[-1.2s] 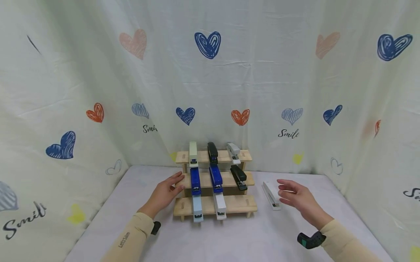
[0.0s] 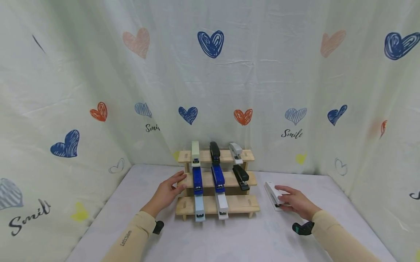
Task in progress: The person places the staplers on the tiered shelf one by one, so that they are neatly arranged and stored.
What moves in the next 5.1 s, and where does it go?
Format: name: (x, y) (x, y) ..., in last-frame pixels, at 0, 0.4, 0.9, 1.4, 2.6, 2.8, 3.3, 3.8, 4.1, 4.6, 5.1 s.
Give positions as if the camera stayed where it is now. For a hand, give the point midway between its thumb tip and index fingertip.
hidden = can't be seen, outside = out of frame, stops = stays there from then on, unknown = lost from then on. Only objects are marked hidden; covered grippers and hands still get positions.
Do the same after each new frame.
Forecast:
white stapler: (274, 195) (273, 196) (273, 196) (273, 195) (271, 204) (264, 206) (252, 207) (248, 207) (247, 204) stops
right hand: (277, 195) (277, 195) (277, 195) (278, 195) (274, 203) (267, 205) (254, 206) (248, 205) (247, 202) stops

